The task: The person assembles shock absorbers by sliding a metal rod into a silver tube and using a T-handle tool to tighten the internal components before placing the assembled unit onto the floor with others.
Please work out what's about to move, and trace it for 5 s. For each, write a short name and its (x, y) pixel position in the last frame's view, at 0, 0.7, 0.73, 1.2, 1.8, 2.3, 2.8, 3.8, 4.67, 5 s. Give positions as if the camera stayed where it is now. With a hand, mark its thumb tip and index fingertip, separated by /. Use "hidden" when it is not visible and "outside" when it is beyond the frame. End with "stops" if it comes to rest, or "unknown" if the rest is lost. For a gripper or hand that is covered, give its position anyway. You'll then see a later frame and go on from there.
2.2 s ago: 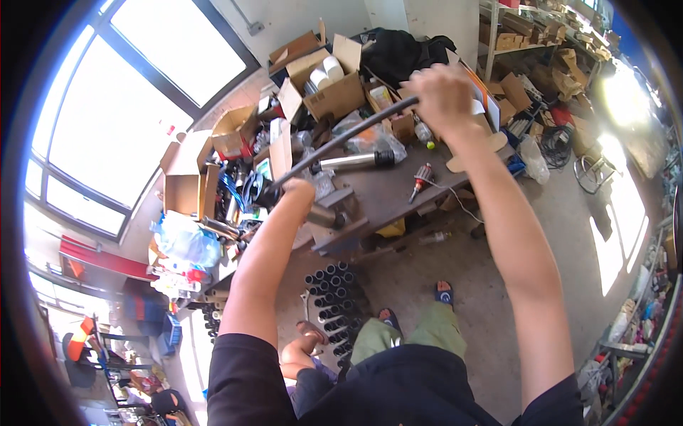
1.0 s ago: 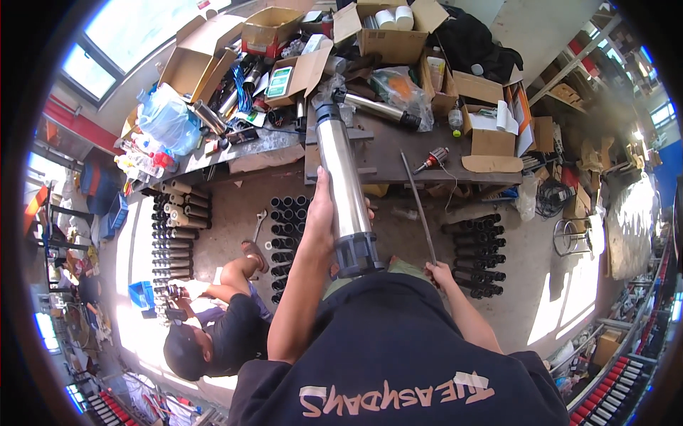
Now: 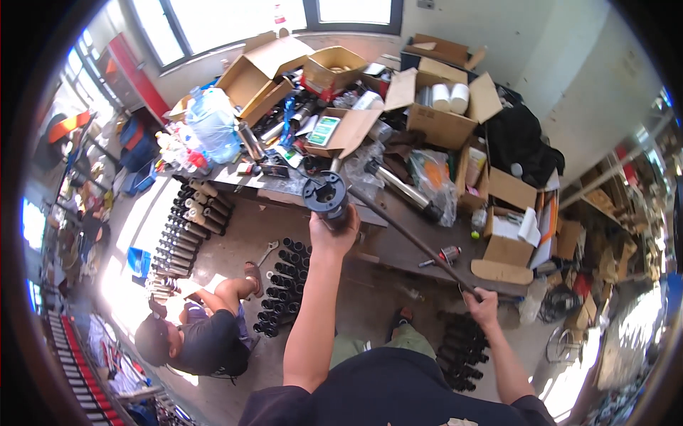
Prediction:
long dark metal rod: (414, 241) (364, 174) (366, 175) (350, 148) (361, 167) (430, 234) (395, 239) stops
silver tube with black end caps: (333, 211) (341, 216) (341, 216) (341, 216) (341, 216) (338, 260) (330, 201) (330, 231) (328, 232) (325, 239)
left hand: (322, 201)/(338, 199) (215, 183)/(238, 182) (218, 182)/(241, 180) (220, 162)/(223, 171) (309, 200)/(334, 198) (326, 257)/(354, 256) (317, 229)/(364, 218) (315, 227)/(354, 213) (309, 223)/(348, 227) (309, 222)/(345, 231)
right hand: (467, 293)/(472, 298) (437, 169)/(452, 169) (441, 165)/(456, 166) (442, 156)/(449, 147) (434, 159)/(441, 161) (465, 289)/(470, 294) (397, 281)/(398, 291) (394, 284)/(410, 286) (395, 285)/(407, 289) (391, 287)/(404, 288)

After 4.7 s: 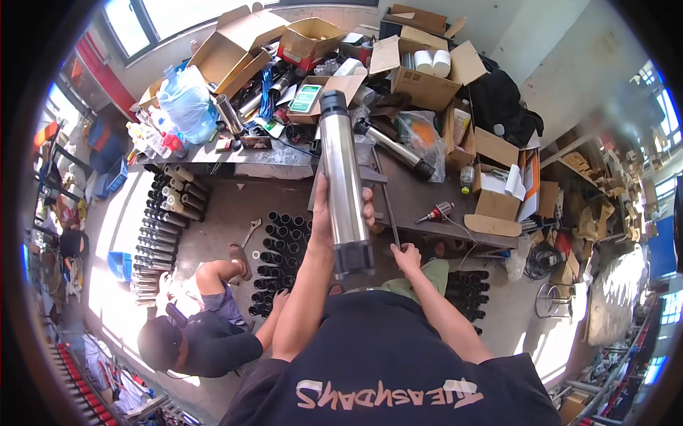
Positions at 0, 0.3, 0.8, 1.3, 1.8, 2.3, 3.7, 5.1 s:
long dark metal rod: (386, 200) (385, 201) (386, 201) (385, 201) (393, 215) (393, 215) (393, 215) (409, 230)
silver tube with black end caps: (344, 181) (338, 191) (341, 189) (337, 172) (366, 185) (487, 298) (448, 288) hidden
left hand: (318, 176)/(361, 176) (316, 176)/(354, 184) (318, 178)/(357, 175) (312, 170)/(362, 175) (352, 197)/(389, 185) (445, 319)/(460, 292) (391, 378)/(397, 371) (292, 323)/(272, 301)
right hand: (392, 245)/(403, 249) (389, 248)/(401, 248) (388, 253)/(401, 250) (390, 252)/(401, 251) (413, 241)/(415, 238) (493, 303)/(503, 295) (440, 289)/(450, 287) (424, 275)/(427, 285)

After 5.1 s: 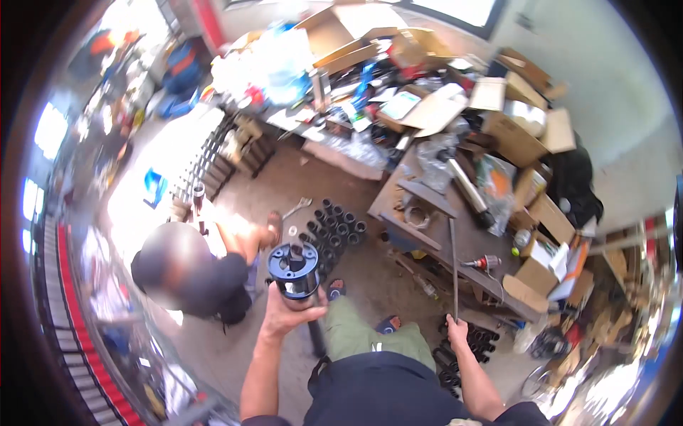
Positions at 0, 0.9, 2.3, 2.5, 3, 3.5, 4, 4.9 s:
long dark metal rod: (455, 268) (478, 277) (454, 109) (455, 120) (457, 146) (477, 171) (464, 156) (522, 270)
silver tube with black end caps: (300, 290) (441, 165) (435, 174) (435, 174) (435, 174) (435, 174) (435, 174) (436, 202)
left hand: (324, 314)/(311, 286) (461, 167)/(434, 149) (491, 190)/(485, 205) (433, 182)/(419, 185) (374, 126)/(369, 122) (400, 103)/(388, 105) (408, 120)/(402, 119) (425, 175)/(444, 184)
right hand: (448, 315)/(446, 325) (447, 345)/(443, 359) (409, 55)/(412, 54) (522, 115)/(525, 120) (543, 160)/(543, 151) (511, 223)/(525, 238) (536, 225)/(541, 232) (527, 314)/(528, 320)

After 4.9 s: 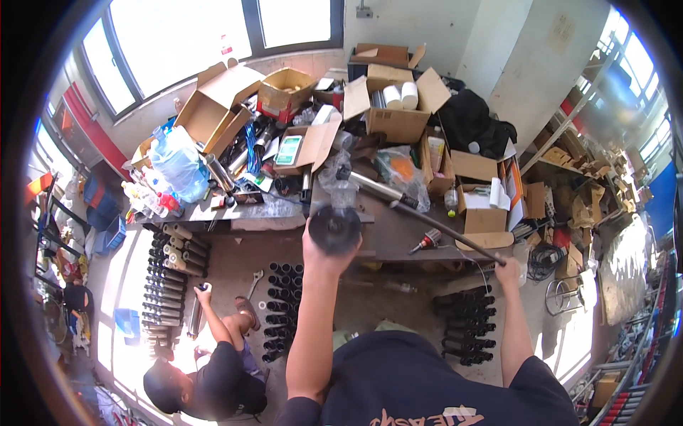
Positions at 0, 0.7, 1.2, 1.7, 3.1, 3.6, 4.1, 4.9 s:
long dark metal rod: (448, 232) (385, 238) (377, 244) stops
silver tube with black end caps: (334, 227) (360, 214) (341, 233) (306, 225) (303, 217) (308, 233) (304, 223) (304, 240)
left hand: (316, 210)/(336, 207) (348, 250)/(379, 226) (314, 231)/(360, 212) (275, 230)/(313, 206) (257, 227)/(295, 199) (285, 226)/(322, 214) (276, 222)/(311, 208) (280, 228)/(315, 227)
right hand: (491, 258)/(496, 261) (393, 276)/(397, 281) (410, 297)/(414, 304) (416, 316)/(420, 319) (414, 323)/(417, 324) (411, 325)/(415, 326) (409, 319)/(413, 320) (414, 317)/(418, 318)

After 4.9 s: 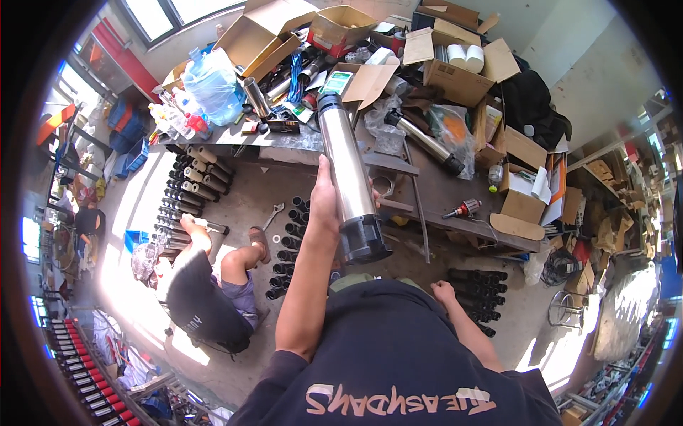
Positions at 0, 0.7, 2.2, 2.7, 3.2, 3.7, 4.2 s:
long dark metal rod: (419, 200) (419, 200) (419, 200) (425, 210) (431, 219) (456, 242) (458, 231)
silver tube with black end caps: (347, 176) (354, 166) (474, 307) hidden hidden hidden hidden
silver tube with black end caps: hidden hidden hidden hidden (289, 308) (362, 143) (388, 158)
left hand: (321, 158)/(361, 164) (330, 161)/(374, 167) (323, 284)/(318, 284) (338, 243)/(336, 242) (303, 298)/(292, 282) (372, 117)/(361, 114) (402, 165)/(403, 134)
right hand: (431, 285)/(434, 287) (430, 287)/(432, 290) (471, 307)/(477, 311) (444, 261)/(445, 261) (445, 277)/(443, 286) (457, 303)/(457, 318) (458, 308)/(459, 320)

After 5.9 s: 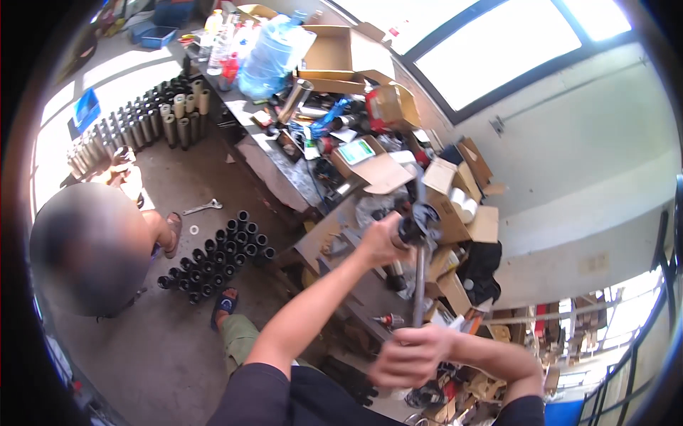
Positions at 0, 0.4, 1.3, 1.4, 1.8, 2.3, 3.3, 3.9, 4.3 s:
long dark metal rod: (420, 261) (462, 247) (428, 216) (440, 245) (452, 241) (388, 285) (382, 222) (363, 228) (352, 191)
silver tube with black end caps: (399, 236) (393, 245) (388, 235) (394, 242) (398, 241) (397, 253) (397, 253) (397, 253) (367, 251)
left hand: (414, 251)/(404, 227) (424, 263)/(412, 242) (410, 248)/(399, 227) (412, 253)/(403, 232) (413, 254)/(406, 231) (234, 257)/(227, 246) (376, 184)/(363, 177) (387, 175)/(387, 166) (348, 242)/(367, 229)
right hand: (382, 362)/(382, 364) (489, 251)/(488, 252) (499, 284)/(494, 296) (497, 329)/(490, 337) (492, 338)/(493, 325) (310, 302)/(294, 306) (461, 281)/(465, 287) (440, 331)/(438, 339) (445, 321)/(446, 321)

